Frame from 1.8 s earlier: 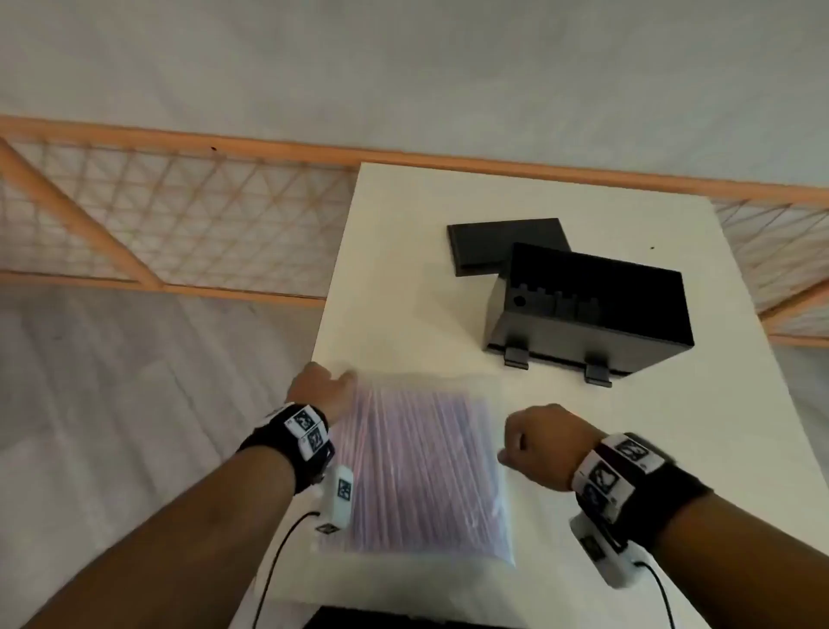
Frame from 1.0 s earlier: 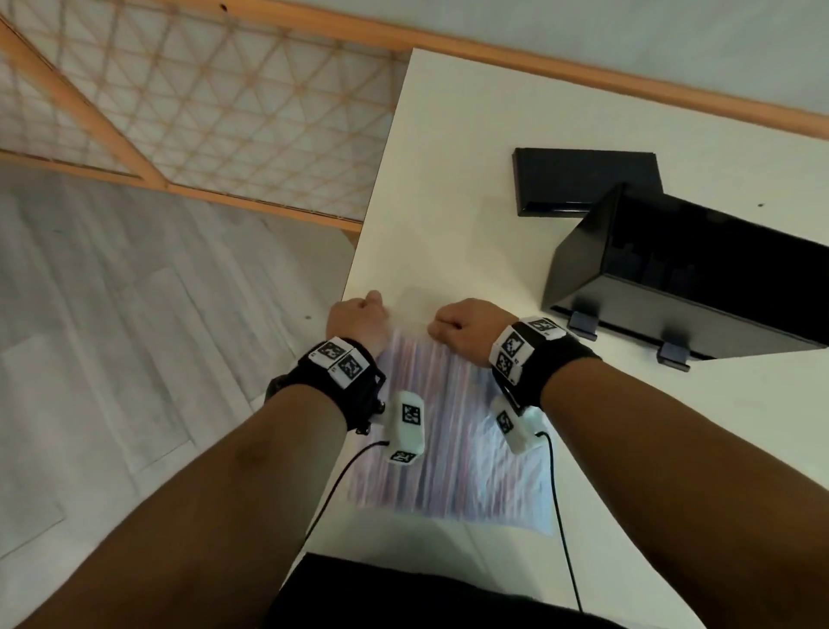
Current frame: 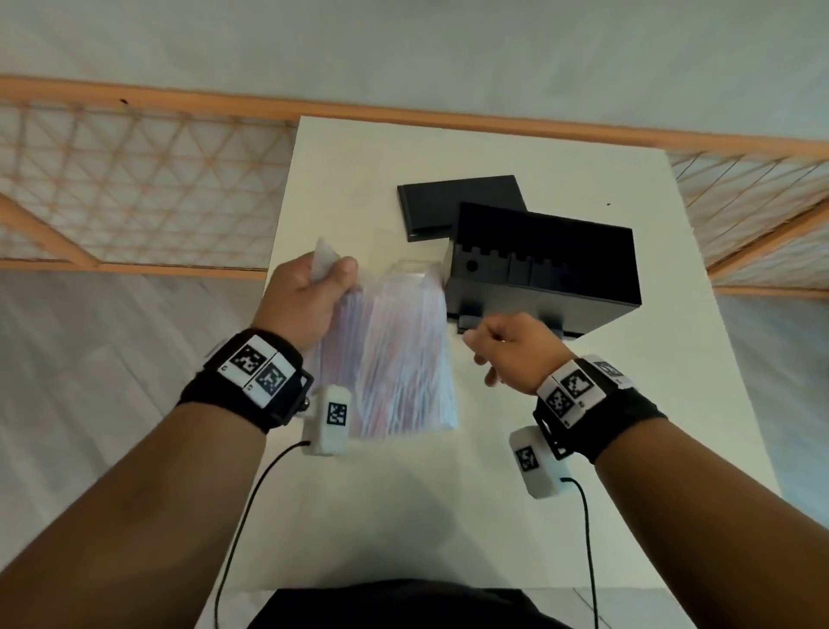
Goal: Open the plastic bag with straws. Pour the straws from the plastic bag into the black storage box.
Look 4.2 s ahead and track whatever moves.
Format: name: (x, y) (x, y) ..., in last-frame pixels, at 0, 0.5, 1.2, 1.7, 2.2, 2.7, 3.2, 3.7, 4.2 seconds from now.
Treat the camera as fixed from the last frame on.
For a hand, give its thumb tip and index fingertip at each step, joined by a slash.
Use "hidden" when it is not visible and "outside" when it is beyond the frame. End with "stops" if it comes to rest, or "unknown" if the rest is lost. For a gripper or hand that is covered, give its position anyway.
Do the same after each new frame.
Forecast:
clear plastic bag: (386, 350) (377, 329) (385, 233) (373, 230) (469, 130) (552, 146) (527, 200) (521, 215) (537, 202)
bunch of pink and blue straws: (386, 361) (374, 350) (377, 235) (366, 248) (484, 118) (565, 135) (518, 205) (510, 224) (531, 222)
left hand: (348, 259)/(354, 286) (369, 276)/(363, 286) (317, 216)/(332, 229) (239, 221)/(333, 230) (488, 201)/(437, 189) (558, 241)/(509, 179) (512, 269)/(488, 221) (502, 273)/(479, 227) (529, 243)/(516, 183)
right hand: (467, 330)/(479, 353) (493, 241)/(462, 262) (456, 189)/(413, 218) (420, 169)/(398, 199) (501, 152)/(551, 107) (548, 234)/(574, 159) (539, 272)/(567, 205) (569, 231)/(578, 213) (584, 208)/(585, 189)

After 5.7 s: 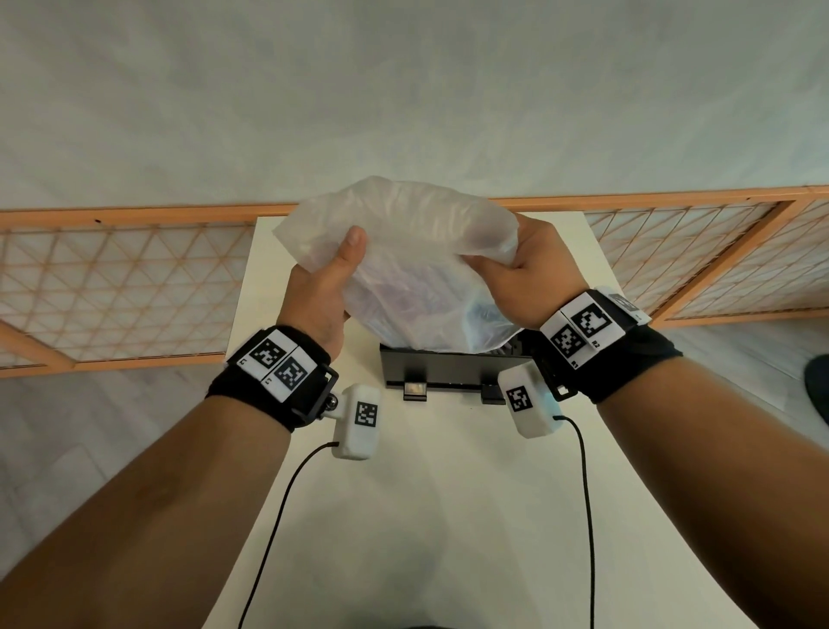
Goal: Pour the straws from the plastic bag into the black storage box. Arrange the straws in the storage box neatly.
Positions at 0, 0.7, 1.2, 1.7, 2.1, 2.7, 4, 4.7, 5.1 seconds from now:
clear plastic bag: (408, 259) (396, 234) (398, 219) (397, 226) (399, 209) (416, 147) (316, 392) hidden hidden
single striped straw: hidden hidden hidden (409, 390) (409, 494) hidden (285, 476) (252, 361) (300, 318)
left hand: (361, 231)/(363, 222) (361, 243)/(368, 238) (386, 269)/(375, 249) (427, 364)/(345, 295) (434, 438)/(392, 435) (407, 445)/(382, 453) (292, 446)/(289, 442) (261, 339)/(277, 361) (283, 280)/(310, 306)
right hand: (465, 246)/(461, 229) (469, 216)/(465, 210) (469, 192)/(465, 181) (465, 204)/(461, 189) (467, 190)/(467, 188) (524, 102)/(511, 116) (381, 418)/(355, 402) (381, 439)/(380, 422) (382, 374)/(372, 369)

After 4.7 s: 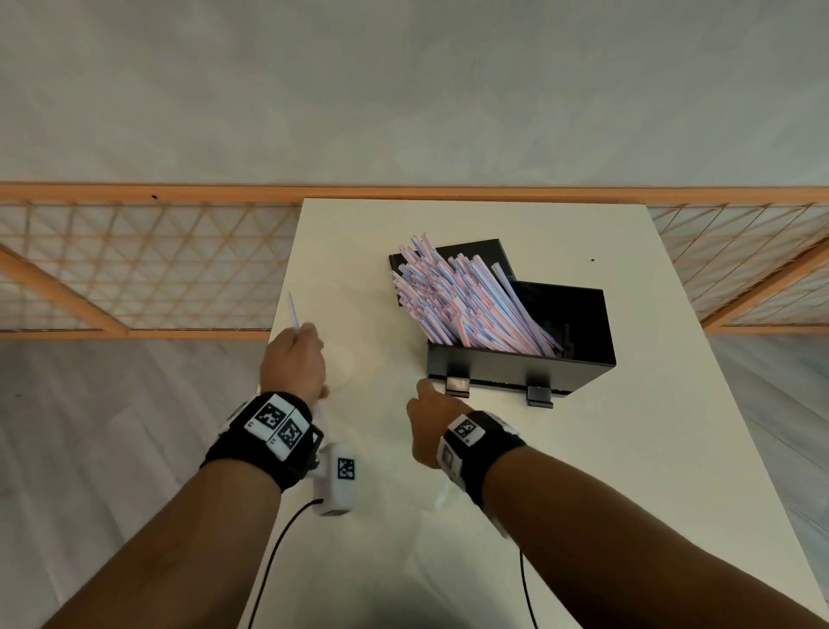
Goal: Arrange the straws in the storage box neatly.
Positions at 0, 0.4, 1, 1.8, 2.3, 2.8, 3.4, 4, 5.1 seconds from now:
bunch of pink and blue straws: (464, 303) (464, 303) (464, 303) (458, 296) (452, 337) stops
black storage box: (521, 337) (521, 337) (521, 337) (531, 340) (531, 372) (535, 374) (531, 374) (528, 370) (524, 372)
single striped straw: (302, 348) (358, 310) (491, 264) hidden hidden hidden hidden hidden hidden
left hand: (310, 325)/(324, 347) (339, 268)/(365, 296) (465, 271)/(466, 273) (455, 355)/(451, 347) (457, 396)/(446, 399) (477, 364)/(490, 399) (477, 361)/(480, 397) (489, 360)/(505, 406) (479, 343)/(471, 358)
right hand: (422, 434)/(421, 415) (430, 370)/(419, 363) (502, 304)/(499, 298) (530, 367)/(533, 357) (536, 411)/(530, 407) (495, 399)/(516, 402) (512, 400)/(527, 399) (489, 399)/(514, 404) (521, 380)/(519, 361)

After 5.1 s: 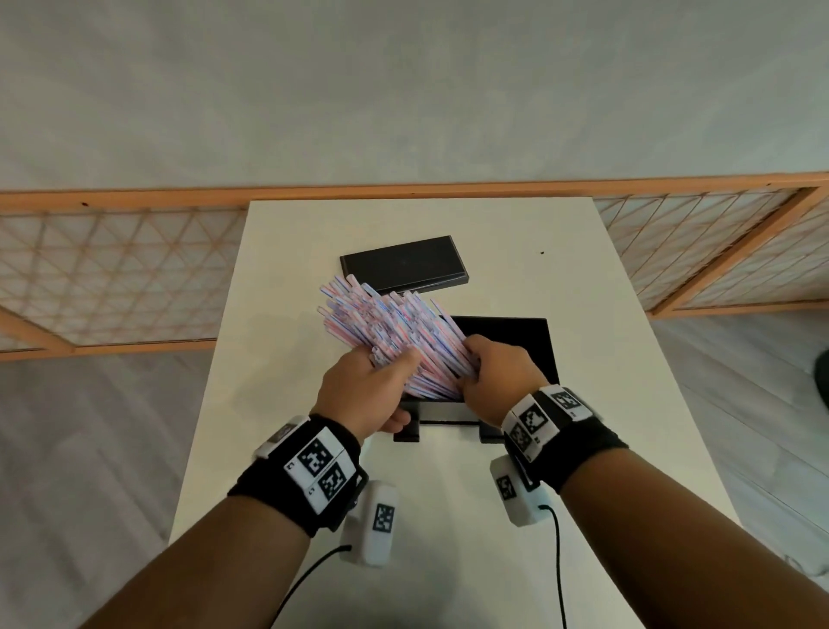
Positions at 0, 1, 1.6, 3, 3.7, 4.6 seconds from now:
left hand: (417, 344)/(412, 358) (423, 361)/(416, 386) (420, 365)/(416, 374) (389, 329)/(423, 363) (383, 335)/(378, 379) (369, 356)/(392, 379)
right hand: (465, 378)/(463, 358) (466, 376)/(467, 343) (449, 341)/(445, 324) (425, 389)/(429, 393) (428, 397)/(454, 406) (413, 390)/(420, 401)

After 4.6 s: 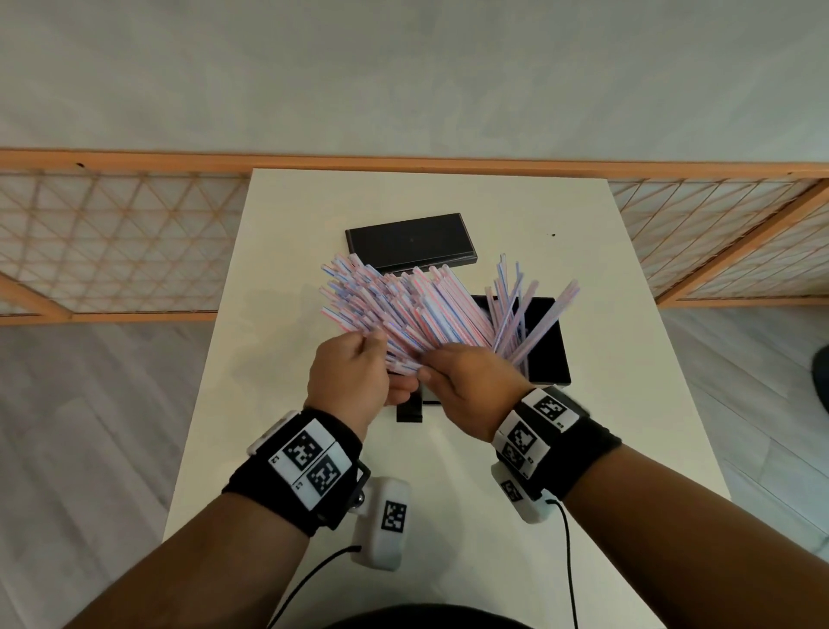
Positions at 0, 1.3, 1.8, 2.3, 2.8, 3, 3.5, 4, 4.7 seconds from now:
black storage box: (479, 353) (479, 353) (474, 353) (467, 353) (463, 354) (462, 355) (460, 352) (459, 352) (467, 354)
left hand: (377, 332)/(399, 357) (404, 353)/(369, 332) (408, 360)/(348, 334) (408, 369)/(364, 347) (408, 372)/(365, 352) (408, 373)/(366, 353) (415, 369)/(370, 344) stops
right hand: (421, 368)/(427, 381) (503, 354)/(520, 362) (515, 325)/(549, 308) (492, 345)/(532, 344) (518, 349)/(547, 346) (486, 336)/(521, 353) (511, 337)/(523, 340) (478, 331)/(497, 325) (413, 383)/(446, 359)

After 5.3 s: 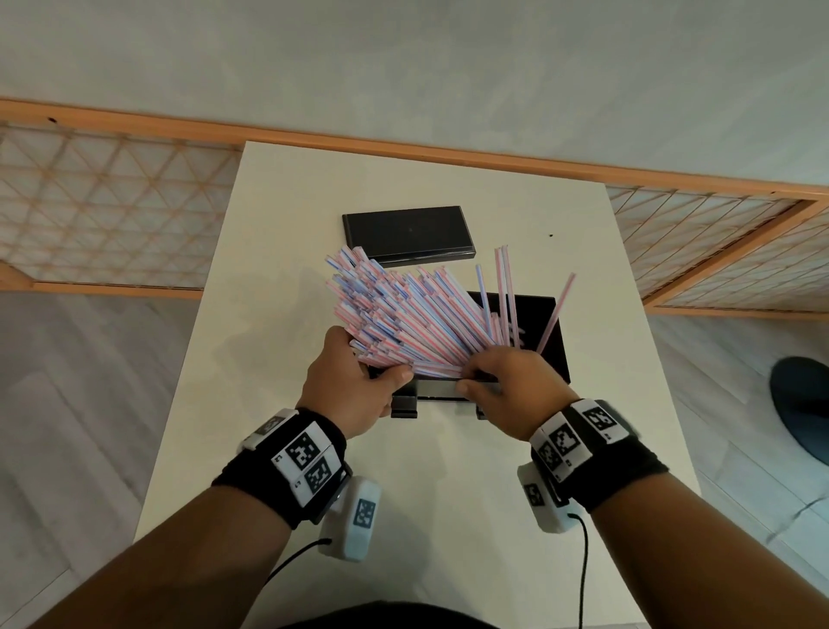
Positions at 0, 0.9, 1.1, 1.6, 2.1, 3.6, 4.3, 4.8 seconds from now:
left hand: (405, 366)/(372, 344) (405, 365)/(373, 345) (407, 367)/(378, 349) (381, 373)/(393, 361) (386, 367)/(393, 359) (386, 345)/(368, 350) (422, 347)/(401, 358) (421, 347)/(400, 368)
right hand: (455, 380)/(460, 383) (527, 285)/(558, 299) (461, 308)/(483, 312) (475, 370)/(496, 332) (476, 346)/(468, 327) (454, 358)/(484, 380) (458, 363)/(482, 334) (457, 352)/(461, 320)

